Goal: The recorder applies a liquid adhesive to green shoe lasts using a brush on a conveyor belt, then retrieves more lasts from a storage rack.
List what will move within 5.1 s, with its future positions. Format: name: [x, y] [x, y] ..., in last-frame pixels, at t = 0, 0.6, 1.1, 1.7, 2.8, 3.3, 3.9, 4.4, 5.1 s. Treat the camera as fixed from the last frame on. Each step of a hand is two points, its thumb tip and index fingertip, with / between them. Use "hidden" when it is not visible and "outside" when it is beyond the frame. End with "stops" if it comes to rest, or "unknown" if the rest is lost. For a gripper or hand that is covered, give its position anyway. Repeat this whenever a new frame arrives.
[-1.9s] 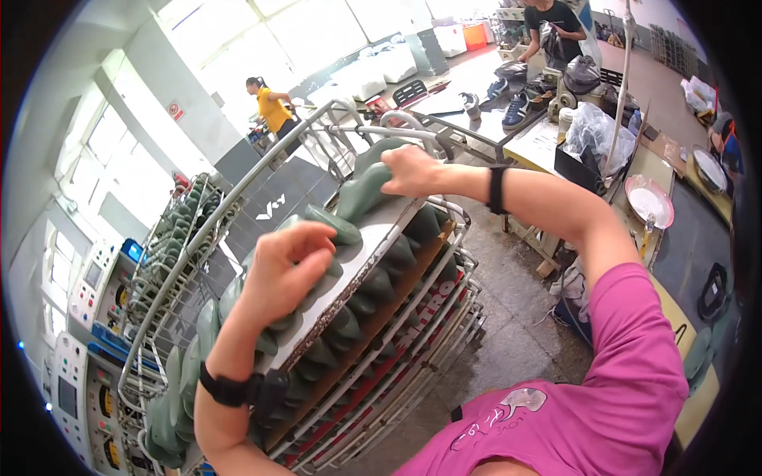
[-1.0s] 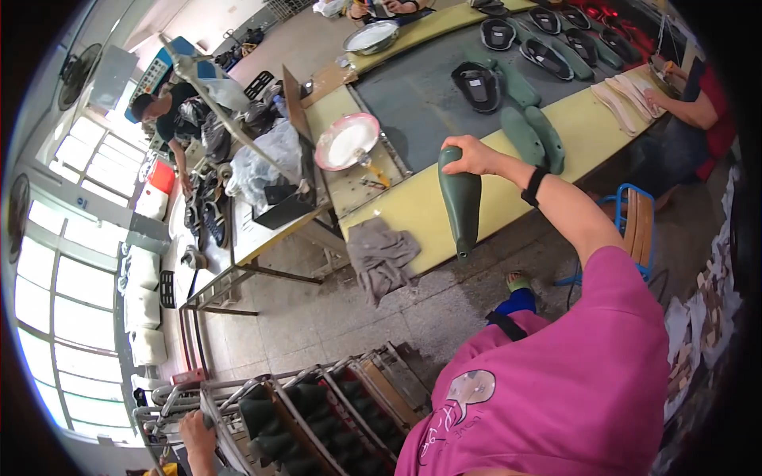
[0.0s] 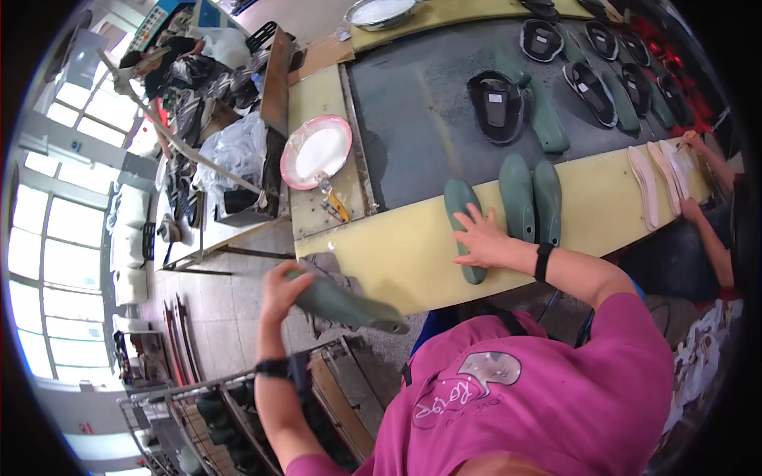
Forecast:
green shoe last: [345, 306] [428, 228] [457, 241] [425, 232] [453, 174] [440, 117] [443, 80] [442, 62] [459, 64]
yellow-handled glue brush: [333, 200] [333, 200] [339, 194] [517, 188] [512, 153] [510, 203] [508, 201] [534, 193] [527, 187]
left hand: [308, 278]/[303, 274] [467, 254]/[447, 222] [476, 254]/[462, 227] [410, 250]/[404, 228] [449, 197]/[446, 182] [441, 124]/[430, 123] [454, 121]/[433, 100] [447, 109]/[431, 94] [462, 243]/[442, 215]
right hand: [458, 257]/[459, 232] [388, 195]/[370, 187] [354, 212]/[353, 206] [522, 209]/[519, 203] [508, 159]/[510, 169] [515, 236]/[505, 216] [513, 236]/[504, 215] [535, 230]/[528, 208] [527, 211]/[521, 199]

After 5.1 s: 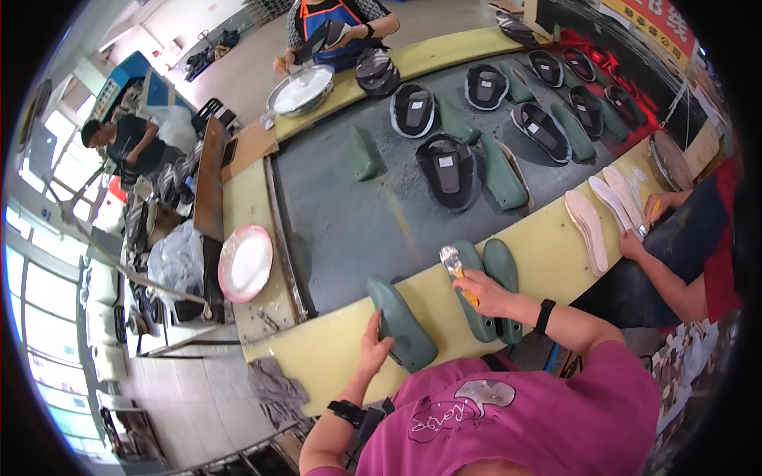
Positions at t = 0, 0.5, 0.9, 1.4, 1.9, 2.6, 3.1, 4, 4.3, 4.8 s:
green shoe last: [401, 324] [396, 318] [396, 293] [402, 223] [433, 200] stops
green shoe last: [474, 292] [474, 292] [474, 292] [474, 292] [474, 292] [400, 326] [363, 341] [334, 364] stops
yellow-handled glue brush: [460, 275] [444, 255] [459, 258] [502, 271] [482, 275] [415, 296] [410, 293] [318, 262] [262, 265] [266, 265]
left hand: [401, 337]/[380, 309] [391, 320]/[391, 300] [390, 297]/[398, 283] [399, 210]/[386, 201] [441, 286]/[431, 265] [401, 328]/[385, 311] [363, 328]/[343, 313] [341, 353]/[324, 346] [352, 358]/[334, 350] [346, 356]/[328, 346]
right hand: [465, 295]/[456, 286] [443, 260]/[438, 261] [456, 257]/[455, 265] [491, 298]/[493, 280] [471, 298]/[469, 279] [419, 324]/[408, 312] [414, 322]/[402, 308] [321, 272]/[315, 263] [260, 267]/[262, 264] [261, 268]/[269, 267]

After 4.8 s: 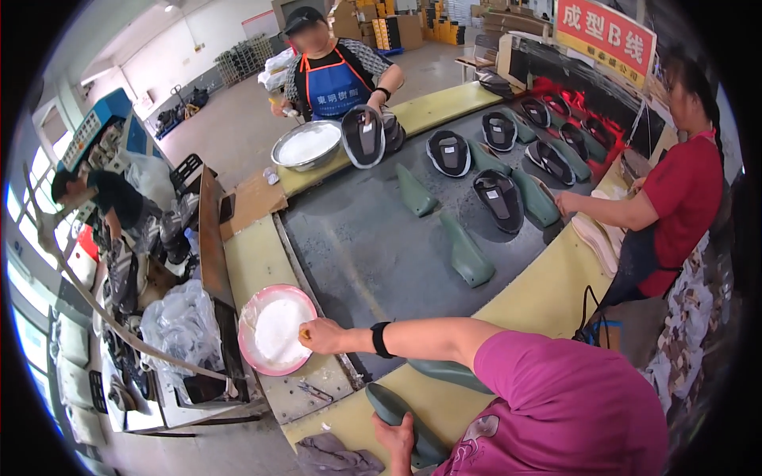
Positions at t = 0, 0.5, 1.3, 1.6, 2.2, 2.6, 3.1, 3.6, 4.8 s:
green shoe last: [407, 425] [421, 428] [468, 363] [399, 320] [353, 265] [361, 253] [358, 241] stops
yellow-handled glue brush: [302, 334] [418, 323] [487, 300] [498, 312] [498, 316] [497, 315] [493, 313] [483, 311] [476, 308]
left hand: [408, 414]/[383, 410] [399, 416]/[378, 409] [430, 365]/[413, 347] [379, 317]/[367, 311] [342, 268]/[321, 261] [373, 297]/[352, 275] [376, 295]/[357, 279] [440, 375]/[419, 354] [439, 380]/[429, 360]
right hand: [299, 338]/[306, 337] [411, 327]/[407, 331] [482, 309]/[479, 309] [497, 337]/[494, 329] [502, 346]/[495, 338] [500, 344]/[494, 336] [493, 340]/[488, 332] [482, 337]/[476, 328] [471, 311]/[465, 313]

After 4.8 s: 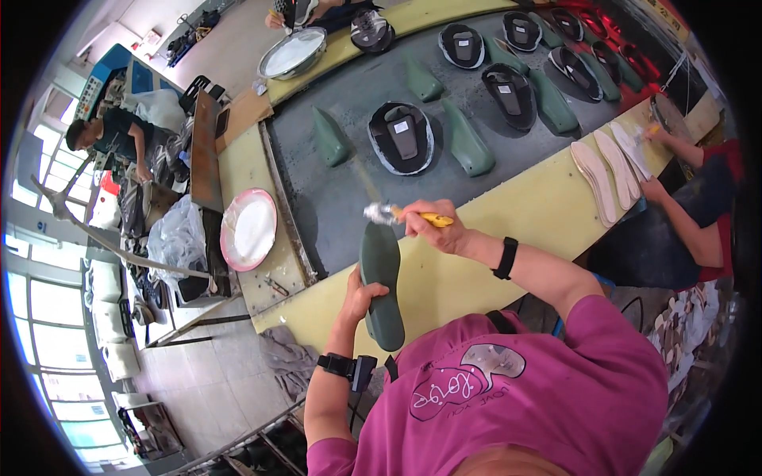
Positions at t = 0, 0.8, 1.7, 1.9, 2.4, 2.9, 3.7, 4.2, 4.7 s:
green shoe last: [381, 283] [366, 197] [372, 199] stops
yellow-handled glue brush: [407, 215] [450, 233] [441, 223] [390, 246] [267, 263] stops
left hand: [382, 287]/[380, 263] [365, 195]/[352, 188] [325, 331]/[316, 324] [304, 344]/[293, 340] [310, 345]/[286, 339] [302, 357]/[280, 353] [310, 454]/[293, 457] outside outside
right hand: [411, 218]/[406, 218] [455, 260]/[449, 253] [447, 239]/[439, 231] [408, 256]/[395, 251] [289, 266]/[275, 264] [295, 321]/[274, 311] [301, 334]/[282, 322] outside outside

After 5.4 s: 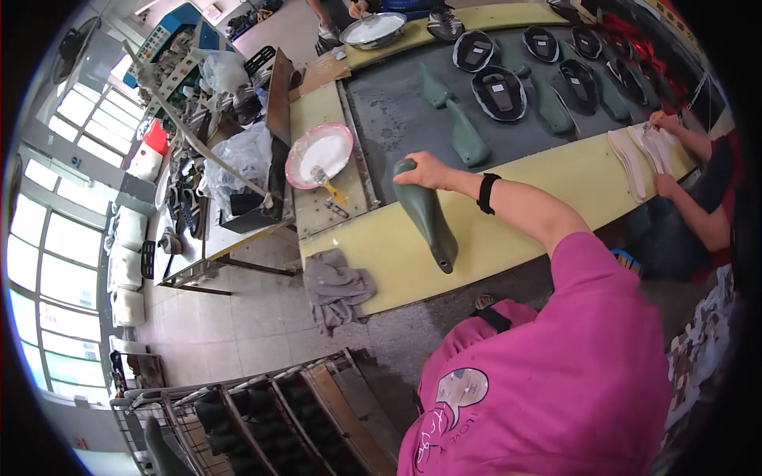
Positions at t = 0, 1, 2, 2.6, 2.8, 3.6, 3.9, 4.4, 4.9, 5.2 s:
green shoe last: [425, 214] [533, 208] [570, 183] hidden hidden hidden [574, 178] stops
green shoe last: [163, 447] [482, 197] [548, 184] stops
green shoe last: outside outside outside outside outside outside outside [387, 309] [496, 216] [497, 211]
green shoe last: hidden hidden hidden outside outside outside outside [227, 465] [244, 364] [422, 250]
left hand: outside [520, 224]/[519, 241] [530, 229]/[526, 210] [270, 429]/[258, 423] outside outside outside [187, 473]/[170, 466] [240, 415]/[230, 405] [383, 273]/[397, 267]
right hand: [395, 184]/[399, 174] [543, 187]/[535, 183] [565, 165]/[566, 153] [401, 277]/[395, 278] [372, 326]/[370, 326] outside/[181, 461] [281, 470]/[266, 459] [407, 307]/[403, 305] [518, 219]/[513, 229] [501, 241]/[504, 206]

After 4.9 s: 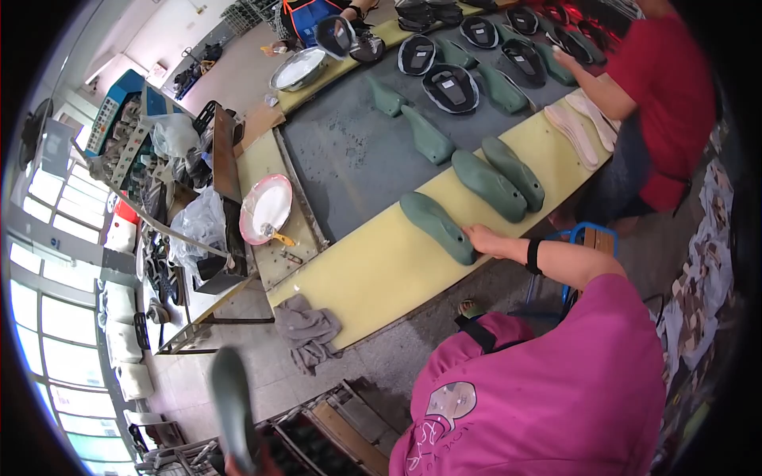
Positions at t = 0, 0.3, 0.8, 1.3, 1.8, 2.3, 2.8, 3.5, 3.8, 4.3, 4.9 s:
green shoe last: [437, 227] [436, 221] [410, 216] [406, 240] [406, 240] [406, 240] [406, 240] [406, 240] [406, 240] [391, 236] [375, 242]
green shoe last: [233, 405] [372, 275] [383, 239] [358, 268] [355, 268] [355, 240] [350, 188] [336, 141] [335, 135] stops
yellow-handled glue brush: [280, 236] [280, 236] [280, 236] [280, 236] [279, 222] [359, 174] [422, 187] [434, 207] [434, 206] [417, 193] [399, 182]
left hand: [237, 448]/[230, 441] [340, 304]/[354, 295] [396, 260]/[379, 259] [374, 276]/[353, 268] [372, 263]/[354, 260] [361, 248]/[357, 233] [356, 193]/[351, 191] [335, 140]/[321, 139] [337, 153]/[329, 149] [390, 244]/[376, 228] [378, 239]/[373, 227]
right hand: [459, 225]/[459, 234] [447, 250]/[444, 215] [409, 255]/[418, 221] [322, 221]/[302, 219] [291, 230]/[286, 226] [363, 175]/[366, 180] [420, 209]/[421, 198] [436, 232]/[430, 222] [436, 231]/[430, 221] [424, 212]/[417, 203] [406, 188]/[403, 187]

